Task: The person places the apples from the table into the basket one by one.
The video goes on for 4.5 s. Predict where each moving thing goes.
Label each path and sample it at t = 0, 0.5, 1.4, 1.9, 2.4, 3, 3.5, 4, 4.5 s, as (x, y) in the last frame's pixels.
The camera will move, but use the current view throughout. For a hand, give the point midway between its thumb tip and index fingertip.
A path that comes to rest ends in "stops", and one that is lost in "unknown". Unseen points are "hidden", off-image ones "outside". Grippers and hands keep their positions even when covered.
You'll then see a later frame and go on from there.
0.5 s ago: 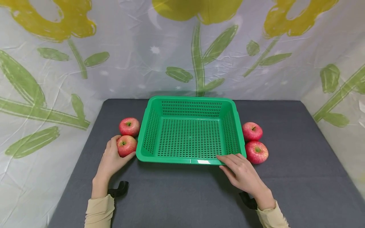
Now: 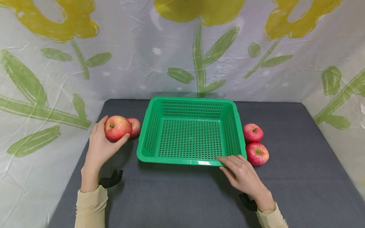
red apple: (118, 129) (155, 109) (173, 118) stops
red apple: (133, 128) (133, 128) (133, 128) (133, 128) (133, 128) (133, 128) (130, 127) (127, 128) (127, 105)
left hand: (116, 126) (153, 109) (172, 118) (173, 121) (171, 112) (125, 116) (130, 125) (126, 126) (128, 106)

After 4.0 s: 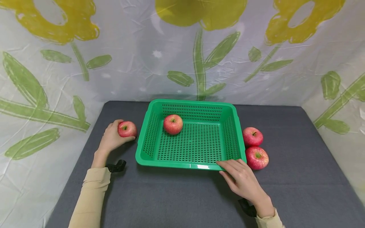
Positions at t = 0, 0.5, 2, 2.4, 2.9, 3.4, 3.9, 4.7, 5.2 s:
red apple: (127, 130) (128, 109) (195, 122) (195, 125) stops
left hand: (125, 128) (128, 108) (195, 121) (194, 124) (195, 125) (193, 119) (149, 119) (144, 130) (144, 130)
right hand: (214, 168) (214, 168) (214, 168) (214, 168) (213, 168) (213, 168) (214, 168) (214, 167) (259, 147)

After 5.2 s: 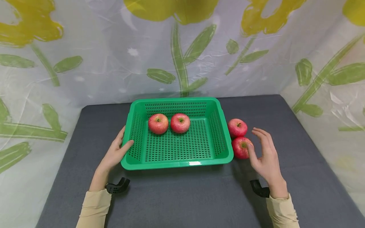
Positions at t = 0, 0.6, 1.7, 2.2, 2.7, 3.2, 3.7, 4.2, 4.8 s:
red apple: (242, 148) (241, 147) (243, 125) (192, 123) (167, 137) (159, 145) (159, 148) stops
right hand: (245, 138) (237, 144) (237, 122) (185, 123) (159, 138) (152, 147) (153, 149) (155, 149) (207, 107)

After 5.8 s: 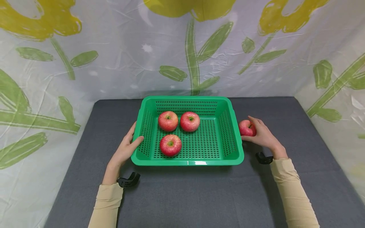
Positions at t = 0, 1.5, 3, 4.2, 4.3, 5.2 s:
red apple: (248, 129) (227, 113) (194, 142) stops
right hand: (241, 127) (219, 113) (188, 144) (187, 147) (187, 147) (191, 141)

